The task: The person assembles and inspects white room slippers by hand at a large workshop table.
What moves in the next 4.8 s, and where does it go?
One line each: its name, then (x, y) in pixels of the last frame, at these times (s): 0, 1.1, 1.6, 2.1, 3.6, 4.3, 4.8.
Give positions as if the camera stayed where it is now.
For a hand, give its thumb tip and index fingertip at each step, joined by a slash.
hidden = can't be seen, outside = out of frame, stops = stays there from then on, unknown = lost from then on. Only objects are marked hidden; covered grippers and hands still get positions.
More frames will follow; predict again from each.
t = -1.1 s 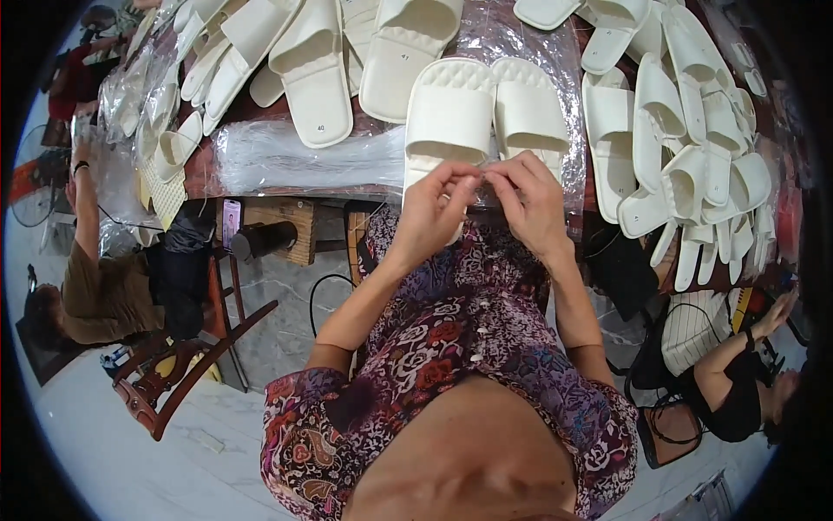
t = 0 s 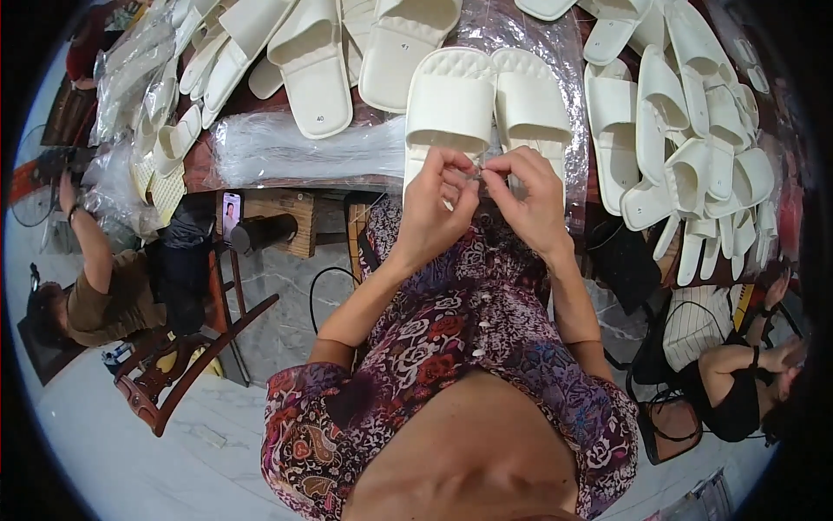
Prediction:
thin plastic tag fastener: (478, 168) (488, 181) (509, 180) (511, 173) (505, 161) (502, 160) (500, 155)
left hand: (474, 184)/(468, 164) (479, 186)/(478, 177) (492, 178)/(507, 164) (497, 178)/(502, 169) (490, 164)/(493, 158) stops
right hand: (487, 175)/(491, 166) (490, 189)/(501, 186) (515, 190)/(521, 183) (519, 179)/(526, 172) (512, 171)/(517, 163) (505, 165)/(515, 158) (503, 163)/(510, 153)

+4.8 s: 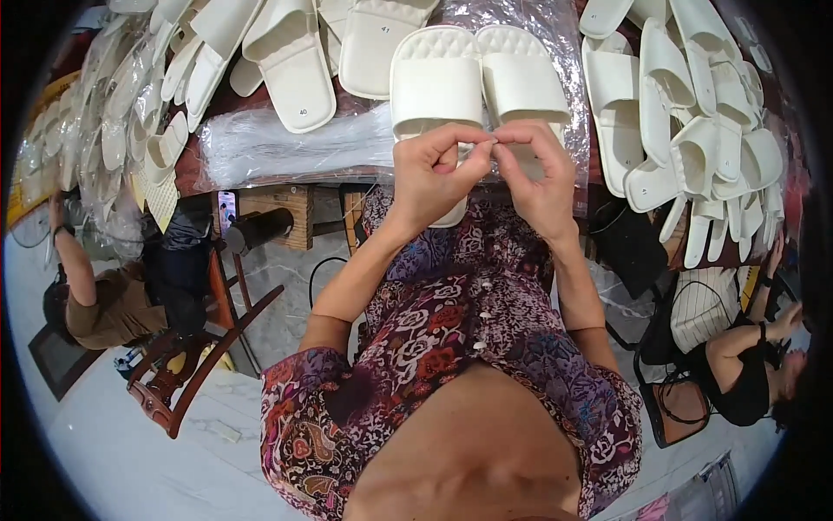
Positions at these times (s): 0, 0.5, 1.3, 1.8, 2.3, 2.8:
white slide slipper: (436, 116) (436, 116) (436, 116) (442, 122) (495, 117) (641, 87)
white slide slipper: (527, 111) (527, 111) (527, 111) (530, 109) (569, 83) (720, 74)
left hand: (486, 148)/(485, 141) (459, 147)/(461, 134) (117, 285)/(111, 267) (415, 128)/(397, 84) (418, 115)/(408, 87) (427, 117)/(422, 96)
right hand: (497, 147)/(504, 136) (533, 143)/(535, 137) (542, 139)/(543, 122) (472, 129)/(501, 112) (546, 111)/(551, 112) (691, 108)/(688, 105)

